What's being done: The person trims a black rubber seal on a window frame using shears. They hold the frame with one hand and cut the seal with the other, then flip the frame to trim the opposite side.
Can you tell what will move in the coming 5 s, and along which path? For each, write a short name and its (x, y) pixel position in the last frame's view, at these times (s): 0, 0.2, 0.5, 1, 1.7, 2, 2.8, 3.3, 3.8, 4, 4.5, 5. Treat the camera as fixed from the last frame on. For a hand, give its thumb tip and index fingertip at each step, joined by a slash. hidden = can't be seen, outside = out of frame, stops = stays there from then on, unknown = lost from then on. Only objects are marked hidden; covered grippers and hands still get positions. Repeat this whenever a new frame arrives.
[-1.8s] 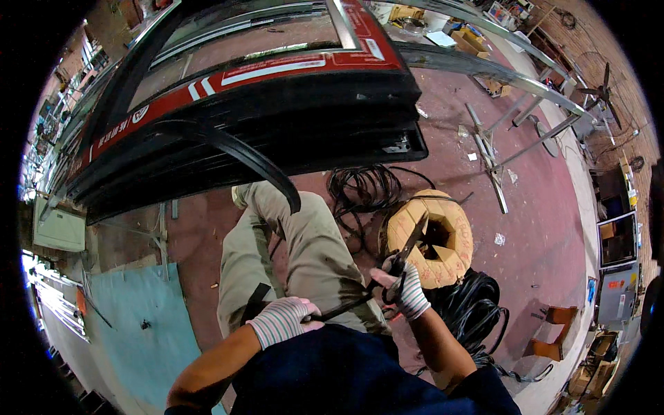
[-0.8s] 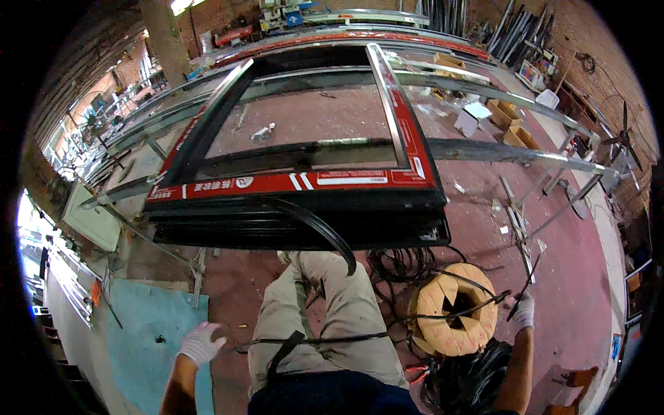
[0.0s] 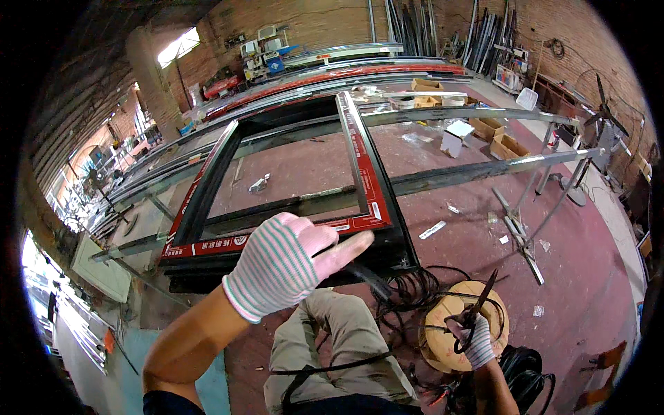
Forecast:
large metal shears: (475, 309) (474, 310) (467, 313) (463, 317) (463, 312) (449, 315) (447, 305) (453, 290) (443, 271) (441, 266) stops
wide black rubber seal: (361, 272) (385, 246) (387, 246) (388, 249) (392, 236) (375, 268) (390, 228) stops
left hand: (332, 264)/(359, 239) (365, 253)/(389, 217) (379, 253)/(398, 214) (384, 253)/(396, 221) (390, 243)/(394, 230) (378, 283)/(379, 263) (384, 235)/(377, 222) (384, 239)/(380, 225) (381, 243)/(372, 226) (382, 242)/(371, 228) (383, 242)/(373, 229) (382, 237)/(368, 225)
right hand: (451, 320)/(455, 320) (447, 323)/(452, 324) (440, 326)/(445, 327) (435, 334)/(440, 327) (430, 329)/(433, 326) (421, 344)/(418, 337) (438, 327)/(420, 329) (444, 311)/(425, 313) (432, 287)/(426, 293) (435, 287)/(435, 288) (439, 291)/(448, 288) (434, 292)/(445, 289)

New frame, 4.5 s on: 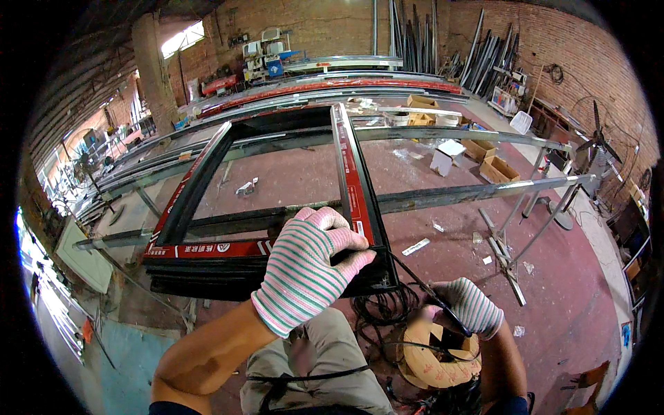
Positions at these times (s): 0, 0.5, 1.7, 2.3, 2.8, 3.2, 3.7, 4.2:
large metal shears: (422, 286) (420, 286) (416, 283) (420, 287) (420, 292) (420, 291) (421, 295) (444, 292)
right hand: (420, 311)/(429, 308) (415, 311)/(426, 308) (412, 310)/(423, 307) (414, 314)/(427, 313) (428, 331)/(418, 317) (429, 331)/(421, 318) (423, 332)/(421, 325) (430, 320)/(424, 320)

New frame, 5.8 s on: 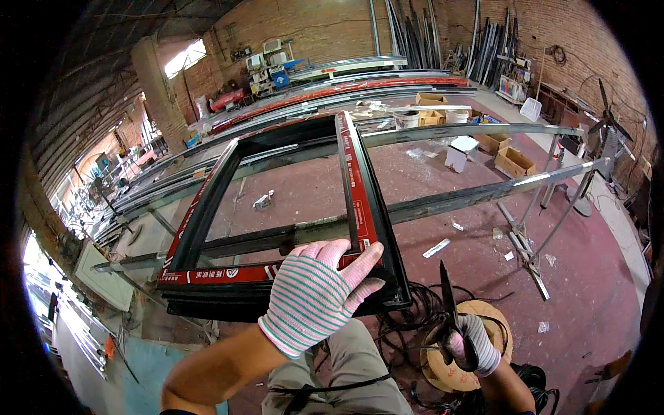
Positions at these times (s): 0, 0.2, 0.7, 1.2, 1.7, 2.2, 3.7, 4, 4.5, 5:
large metal shears: (450, 311) (449, 310) (452, 310) (458, 284) (429, 252) (422, 248) (459, 286) (429, 321) (410, 337) (405, 339)
wide black rubber seal: (378, 274) (380, 275) (375, 271) (378, 269) (379, 276) (378, 276) (364, 288) (360, 302) (364, 304) (353, 297)
left hand: (372, 285)/(374, 245) (374, 287)/(370, 270) (372, 279)/(355, 274) (370, 278)/(351, 261) (369, 282)/(350, 264) (371, 284)/(349, 251) (356, 303)/(354, 282) (358, 315)/(358, 293) (361, 316)/(356, 299) (355, 309)/(355, 307)
right hand: (446, 337)/(434, 342) (445, 334)/(431, 342) (445, 340)/(432, 340) (426, 302)/(432, 311) (389, 278)/(399, 279) (387, 278)/(398, 282) (413, 310)/(416, 313) (402, 353)/(404, 340) (396, 371)/(392, 359) (400, 378)/(391, 364)

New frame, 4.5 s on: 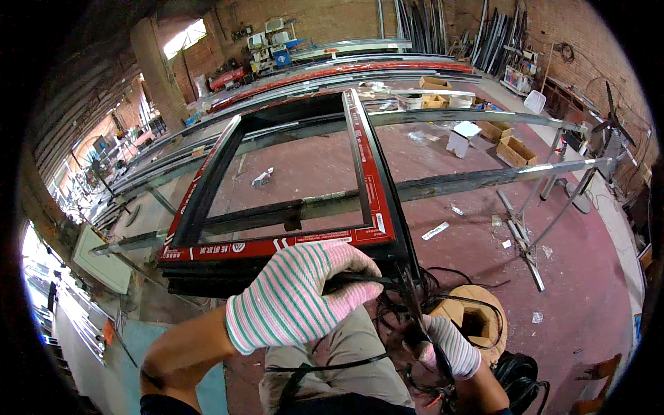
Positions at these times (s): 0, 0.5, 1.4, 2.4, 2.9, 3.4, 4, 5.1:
large metal shears: (417, 316) (412, 318) (414, 314) (410, 317) (410, 320) (407, 320) (421, 317) (444, 311)
wide black rubber seal: (378, 280) (367, 273) (367, 273) (366, 274) (365, 274) (365, 273) (369, 273) (382, 248)
left hand: (375, 293)/(369, 276) (370, 285)/(368, 284) (370, 289)/(369, 285) (371, 289)/(370, 284) (371, 288)/(370, 283) (370, 288)/(369, 282) (367, 284)/(372, 276) (378, 252)/(366, 242)
right hand: (403, 351)/(397, 339) (410, 357)/(397, 344) (411, 353)/(403, 340) (404, 361)/(403, 345) (399, 358)/(392, 348) (395, 362)/(391, 348) (398, 352)/(391, 348) (425, 339)/(419, 340)

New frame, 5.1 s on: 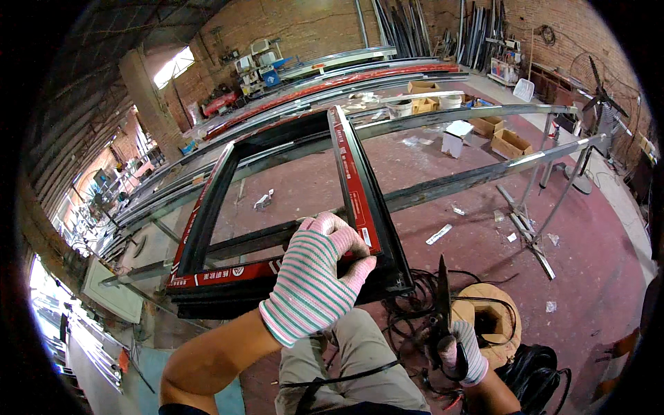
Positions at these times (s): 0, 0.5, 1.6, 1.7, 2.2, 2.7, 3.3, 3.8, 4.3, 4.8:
large metal shears: (444, 313) (443, 313) (444, 312) (445, 312) (448, 311) (451, 311) (452, 311) (455, 311) (461, 310) (462, 309)
wide black rubber seal: (371, 259) (371, 259) (372, 258) (372, 259) (371, 261) (375, 261) (370, 268) (372, 269) (372, 273) (374, 268)
left hand: (368, 264)/(355, 255) (366, 261)/(357, 242) (370, 268)/(359, 257) (370, 267)/(360, 258) (367, 260)/(351, 229) (370, 261)/(364, 220) (370, 263)/(385, 213) (368, 261)/(381, 217) (369, 258)/(404, 226) (371, 255)/(394, 217)
right hand: (427, 343)/(423, 345) (426, 342)/(422, 347) (428, 337)/(419, 341) (426, 338)/(419, 341) (430, 335)/(424, 338) (433, 334)/(430, 335) (437, 331)/(427, 339) (443, 329)/(430, 338) (443, 332)/(430, 338) (440, 337)/(433, 340)

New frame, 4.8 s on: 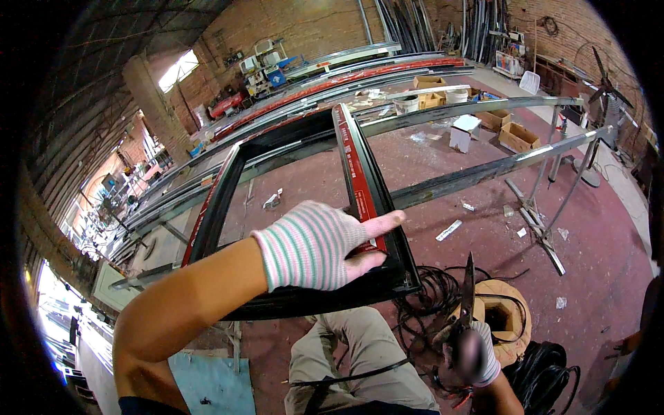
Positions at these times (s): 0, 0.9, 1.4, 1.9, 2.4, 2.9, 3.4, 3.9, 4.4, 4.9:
large metal shears: (467, 308) (463, 320) (472, 319) (484, 315) (486, 308) (479, 312) (477, 317) (482, 322) (468, 323) hidden
black window frame with red tape: (288, 192) (284, 193) (275, 196) (271, 206) (251, 223) (251, 224) (249, 225) (268, 231) (270, 224) (279, 204)
wide black rubber seal: (373, 272) (350, 275) (336, 276) (337, 273) (317, 282) (306, 282) (342, 269) (327, 273) (326, 272) (318, 289)
left hand: (371, 258)/(393, 218) (325, 275)/(356, 232) (311, 282)/(338, 236) (311, 278)/(335, 237) (288, 291)/(312, 251) (272, 287)/(290, 250) (320, 274)/(301, 257) (299, 276)/(292, 252) (289, 279)/(286, 252) (250, 298)/(242, 267)
right hand: (445, 337)/(438, 341) (444, 354)/(437, 350) (462, 345)/(454, 349) (473, 343)/(469, 335) (489, 327)/(473, 336) (484, 325)/(460, 338) (488, 326)/(451, 350) (494, 330)/(454, 353) (467, 334)/(449, 351) (385, 304)/(390, 299)

